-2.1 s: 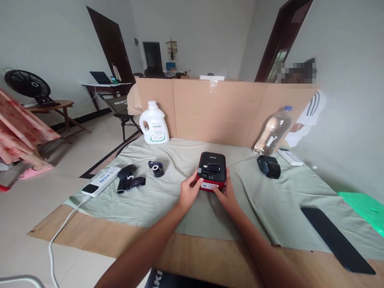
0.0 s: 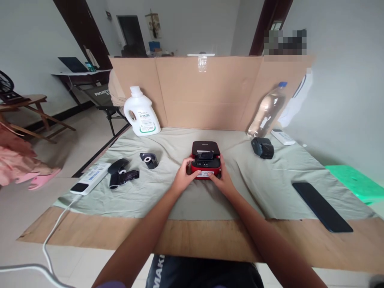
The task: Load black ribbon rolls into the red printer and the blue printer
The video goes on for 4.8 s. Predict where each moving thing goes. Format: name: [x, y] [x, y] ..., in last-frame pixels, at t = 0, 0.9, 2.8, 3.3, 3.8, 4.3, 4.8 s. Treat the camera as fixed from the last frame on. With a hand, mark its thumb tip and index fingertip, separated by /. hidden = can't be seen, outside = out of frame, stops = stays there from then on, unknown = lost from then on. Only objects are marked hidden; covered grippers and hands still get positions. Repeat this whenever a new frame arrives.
red and black printer: [205, 160] [209, 160] [210, 154] [212, 156] [211, 155] [207, 159] [206, 158]
black ribbon roll: [149, 161] [149, 161] [149, 161] [149, 160] [155, 156] [201, 143] [207, 153]
black ribbon roll: hidden [204, 151] [157, 144] [161, 143] stops
left hand: [200, 170]/[194, 160] [199, 171]/[195, 158] [196, 172]/[192, 153] [200, 172]/[193, 152] [195, 169]/[193, 154] [192, 171]/[187, 159] [199, 180]/[202, 170]
right hand: [209, 172]/[221, 154] [202, 149]/[202, 149] [157, 140]/[160, 134] [148, 164]/[147, 160] [154, 155]/[161, 151] [202, 144]/[203, 139] [208, 151]/[204, 148]

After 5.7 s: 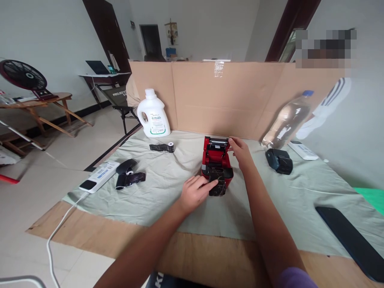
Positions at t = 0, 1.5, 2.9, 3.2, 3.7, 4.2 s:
left hand: [207, 185]/[217, 181] [211, 188]/[221, 184] [203, 173]/[205, 159] [202, 171]/[206, 161] [197, 171]/[200, 161] [173, 146]/[170, 142]
right hand: [229, 138]/[228, 138] [231, 159]/[231, 152] [231, 164]/[227, 154] stops

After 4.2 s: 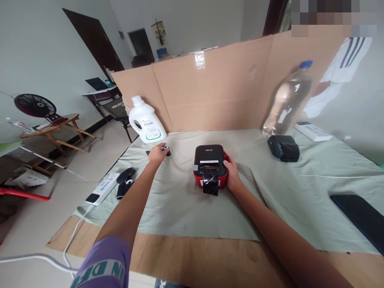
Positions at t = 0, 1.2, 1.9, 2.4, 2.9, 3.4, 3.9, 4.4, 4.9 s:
red and black printer: [210, 166] [211, 167] [211, 166] [211, 167] [210, 166] [209, 165] [153, 146] stops
black ribbon roll: [164, 150] [154, 178] stops
left hand: [168, 150]/[165, 145] [205, 162]/[210, 161] [205, 163]/[206, 163] [208, 151]/[207, 155] [200, 164]/[203, 161] [200, 167]/[198, 153] [144, 145]/[147, 138] unknown
right hand: [223, 161]/[222, 151] [223, 161]/[222, 152] [224, 161]/[222, 152] [223, 161]/[222, 152] [224, 160]/[222, 154] [219, 179]/[219, 160] [160, 152]/[160, 137] unknown

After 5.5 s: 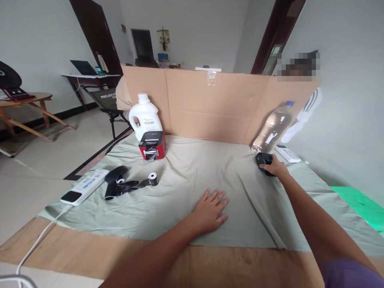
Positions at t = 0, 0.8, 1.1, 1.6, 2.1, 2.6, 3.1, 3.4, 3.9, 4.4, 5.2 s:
small dark blue printer: [265, 163] [213, 179] stops
left hand: [229, 218]/[230, 201] [229, 233]/[233, 233] [197, 182]/[200, 176] [199, 186]/[201, 181] [199, 185]/[202, 182] [198, 187]/[203, 181] [199, 186]/[203, 181] [198, 186]/[203, 181] [199, 186]/[203, 180] [199, 186]/[203, 178] [198, 183]/[203, 176]
right hand: [258, 165]/[272, 157] [210, 179]/[225, 166] [226, 174]/[228, 166] [225, 177]/[228, 167] [224, 178]/[226, 167] [224, 179]/[219, 169] [226, 180]/[219, 171] stops

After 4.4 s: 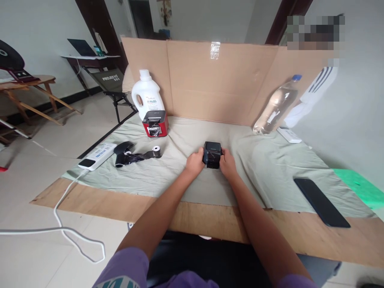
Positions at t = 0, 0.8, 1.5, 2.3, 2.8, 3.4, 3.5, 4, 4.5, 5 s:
black ribbon roll: [157, 151] [157, 151] [157, 151] [157, 151] [157, 151] [157, 151] [157, 151] [156, 151] [191, 146] [212, 145]
black ribbon roll: hidden hidden hidden [213, 148] [200, 139] [182, 126] [163, 139] [163, 141] stops
left hand: [199, 160]/[203, 153] [198, 157]/[203, 150] [200, 159]/[203, 150] [207, 152]/[206, 149] [208, 152]/[206, 149] [208, 152]/[207, 149] [208, 153]/[207, 149] [208, 152]/[207, 148] [206, 151]/[206, 146] [208, 155]/[206, 145]
right hand: [221, 155]/[219, 148] [223, 156]/[220, 148] [222, 155]/[220, 148] [222, 143]/[219, 137] unknown

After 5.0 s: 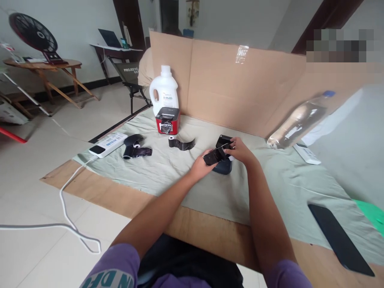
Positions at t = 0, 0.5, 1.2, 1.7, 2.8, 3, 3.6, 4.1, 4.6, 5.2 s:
black ribbon roll: [222, 152] [224, 146] [243, 147] [245, 145] [249, 149] [242, 145] [223, 153] [222, 155] [222, 155] hidden
left hand: [218, 162]/[216, 151] [218, 163]/[214, 149] [218, 163]/[213, 149] [218, 163]/[213, 149] [218, 163]/[214, 151] [218, 163]/[212, 148] [217, 164]/[218, 152] [217, 165]/[219, 153] [218, 167]/[225, 164] [217, 172]/[225, 171]
right hand: [225, 149]/[228, 140] [226, 146]/[223, 137] [241, 148]/[247, 143] [242, 147]/[245, 143] [247, 150]/[254, 140] [243, 148]/[241, 140] [227, 152]/[220, 147] [225, 154]/[220, 152] [229, 146]/[229, 141] [227, 156]/[226, 153]

